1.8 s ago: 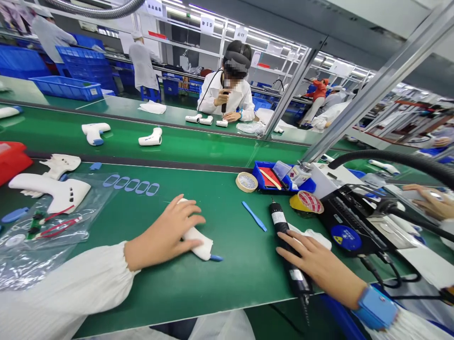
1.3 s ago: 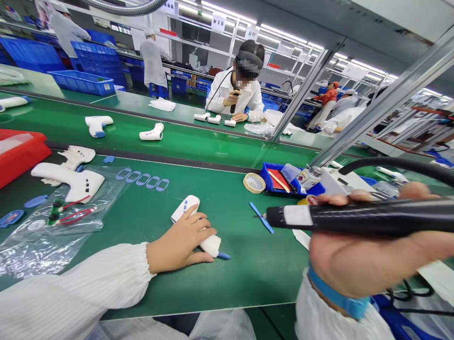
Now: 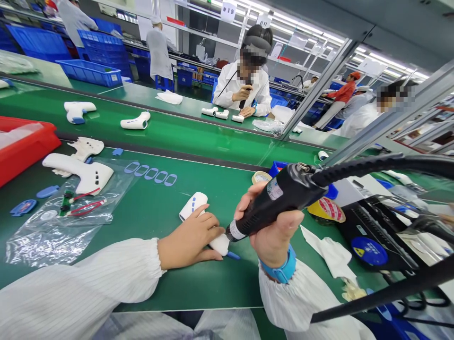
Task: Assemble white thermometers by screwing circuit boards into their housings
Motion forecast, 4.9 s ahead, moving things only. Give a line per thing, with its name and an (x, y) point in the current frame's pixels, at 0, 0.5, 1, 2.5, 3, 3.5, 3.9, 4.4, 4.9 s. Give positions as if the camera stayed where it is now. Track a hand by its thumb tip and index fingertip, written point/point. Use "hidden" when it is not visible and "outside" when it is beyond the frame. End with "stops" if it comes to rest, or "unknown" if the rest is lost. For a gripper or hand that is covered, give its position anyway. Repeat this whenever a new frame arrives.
white thermometer body with circuit board: (204, 225) (204, 225) (204, 223) hidden hidden (201, 211) (193, 218) (195, 220) (196, 219)
blue battery cap: (233, 255) (233, 255) (233, 255) hidden hidden (243, 248) (229, 243) (240, 252) (240, 252)
black electric screwdriver: (277, 203) (315, 206) (430, 268) (323, 250) stops
right hand: (302, 218)/(253, 192) (354, 223)/(280, 187) (348, 254)/(361, 237) unknown

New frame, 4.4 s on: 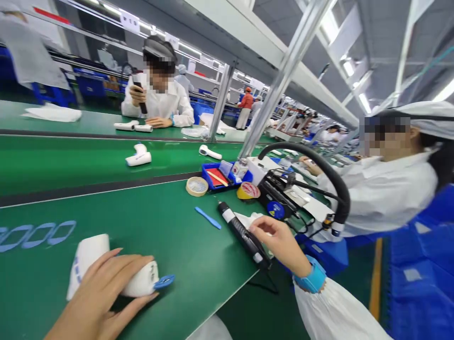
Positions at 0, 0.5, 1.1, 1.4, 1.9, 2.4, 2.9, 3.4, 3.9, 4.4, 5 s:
white thermometer body with circuit board: (106, 274) (114, 270) (114, 276) (114, 275) (117, 262) (115, 261) (90, 263) (69, 308) (67, 319) outside (38, 331)
white housing half shell: hidden hidden hidden hidden hidden hidden hidden hidden outside (135, 268) (144, 218)
blue plastic pry tool: (208, 217) (208, 217) (193, 222) (183, 262) (172, 252) (176, 244) (180, 236) (181, 230) stops
left hand: (147, 296)/(147, 261) (150, 295)/(157, 261) (155, 291)/(159, 261) (156, 289)/(160, 262) (162, 276)/(160, 257) (162, 270)/(158, 256) (115, 264)/(117, 240) (80, 327)/(71, 265) outside outside outside
right hand: (252, 225)/(252, 230) (289, 242)/(283, 247) (194, 225)/(197, 227) (183, 264)/(182, 267) (164, 260)/(166, 263) (165, 254)/(167, 257) (176, 233)/(173, 222) (83, 323)/(51, 313) outside (132, 281)/(130, 264) outside/(82, 308)

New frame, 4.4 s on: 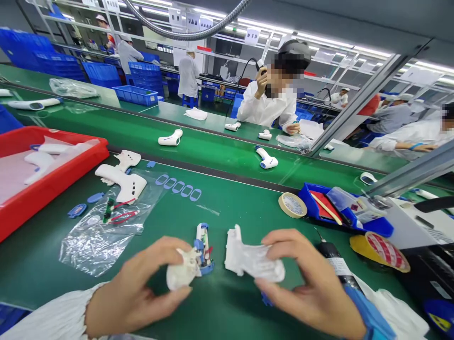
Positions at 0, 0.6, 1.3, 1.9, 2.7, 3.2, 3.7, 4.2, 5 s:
white thermometer body with circuit board: (190, 263) (200, 258) (225, 267) (223, 252) (224, 257) (222, 255) (227, 268) (229, 269) (236, 274)
white housing half shell: (252, 259) (246, 211) stops
left hand: (182, 281)/(187, 266) (189, 299)/(187, 288) (228, 239)/(227, 233) (225, 234)/(222, 230) (227, 236)/(225, 236) (225, 234)/(222, 233) (232, 242)/(228, 244) (233, 245)/(230, 247) (242, 258)/(238, 266)
right hand: (259, 274)/(267, 260) (222, 289)/(215, 260) (250, 282)/(233, 257) (253, 257)/(252, 251) (256, 249)/(252, 252) (252, 255)/(249, 250) (265, 269)/(258, 273) (271, 276)/(268, 281) (268, 254)/(265, 261)

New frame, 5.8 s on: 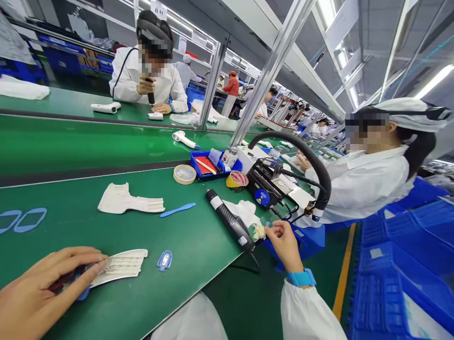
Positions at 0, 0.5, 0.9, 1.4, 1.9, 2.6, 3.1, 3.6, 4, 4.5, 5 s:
white thermometer body with circuit board: (99, 277) (96, 274) (74, 288) (77, 287) (75, 288) (75, 289) (80, 288) (74, 294) (68, 298) (62, 295) (57, 283)
right hand: (266, 226)/(269, 226) (149, 257)/(143, 257) (115, 260)/(115, 266) (115, 264)/(115, 268) (117, 264)/(119, 269) (132, 276)/(117, 262) (134, 278)/(113, 266) (109, 294)/(103, 279) (106, 292)/(95, 283) (82, 309)/(90, 259) (111, 236)/(117, 212)

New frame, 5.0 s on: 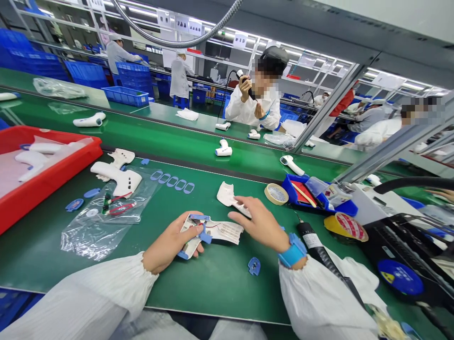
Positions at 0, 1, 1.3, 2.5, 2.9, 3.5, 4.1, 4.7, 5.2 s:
white thermometer body with circuit board: (206, 231) (212, 241) (212, 238) (201, 228) (205, 247) (220, 229) (223, 237) (224, 229) (238, 229)
white housing half shell: (233, 199) (213, 248) (212, 245) hidden hidden hidden hidden hidden hidden
blue battery cap: (254, 266) (254, 266) (254, 266) hidden hidden (253, 244) (241, 240) (241, 229) (267, 223)
left hand: (206, 224)/(206, 218) (197, 228)/(208, 217) (207, 242)/(207, 217) (185, 228)/(186, 207) (213, 251)/(227, 232) (230, 238)/(228, 223) (231, 246)/(236, 232) (228, 231)/(232, 222) (231, 240)/(232, 229)
right hand: (230, 219)/(232, 202) (239, 249)/(228, 240) (237, 247)/(232, 238) (211, 257)/(212, 232) (240, 264)/(232, 246) (257, 245)/(249, 247) (245, 236)/(242, 233) (233, 232)/(229, 215) (230, 233)/(231, 220)

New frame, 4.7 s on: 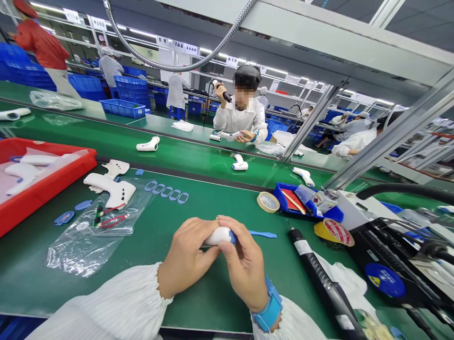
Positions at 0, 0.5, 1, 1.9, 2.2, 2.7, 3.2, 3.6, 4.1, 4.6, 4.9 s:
white thermometer body with circuit board: (216, 237) (230, 236) (228, 238) (217, 268) (210, 253) (214, 250) stops
blue battery cap: (233, 237) (258, 231) (189, 229) (256, 300) (242, 285) stops
black electric screwdriver: (323, 281) (323, 281) (323, 281) (323, 281) (323, 281) (321, 288) (338, 238) (313, 237) (301, 237) (273, 227) (274, 223)
left hand: (220, 239)/(224, 230) (223, 248)/(224, 237) (196, 203)/(210, 216) (228, 217)/(212, 233) (226, 216)/(214, 223) (242, 289)/(238, 266) (234, 288)/(232, 260) (235, 286)/(232, 260) (235, 287)/(232, 260) stops
right hand: (224, 239)/(220, 223) (222, 241)/(223, 229) (230, 241)/(242, 231) (252, 291)/(249, 274) (352, 277)/(327, 263) (331, 276)/(310, 271) (395, 251)/(317, 211) (355, 256)/(288, 217) (335, 250)/(279, 218) (297, 234)/(254, 221) (309, 231)/(259, 214)

